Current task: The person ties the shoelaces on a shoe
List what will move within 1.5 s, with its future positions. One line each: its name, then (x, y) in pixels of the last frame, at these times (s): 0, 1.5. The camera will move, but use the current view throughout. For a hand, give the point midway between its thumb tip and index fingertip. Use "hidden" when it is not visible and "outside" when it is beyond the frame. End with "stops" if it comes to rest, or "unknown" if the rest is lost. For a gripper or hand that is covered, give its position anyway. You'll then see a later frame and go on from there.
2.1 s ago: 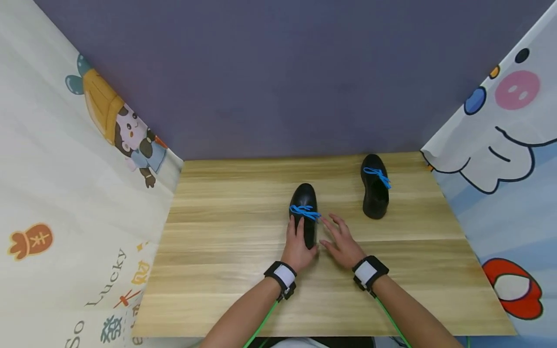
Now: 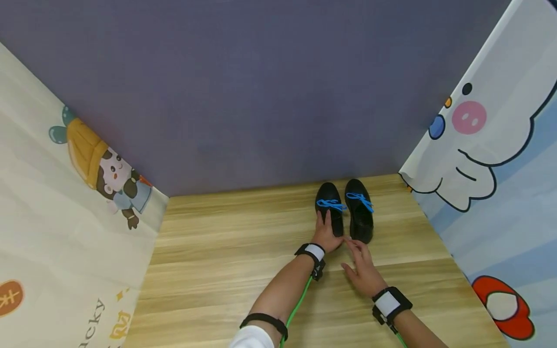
left hand: (341, 225) (291, 235)
right hand: (349, 255) (338, 238)

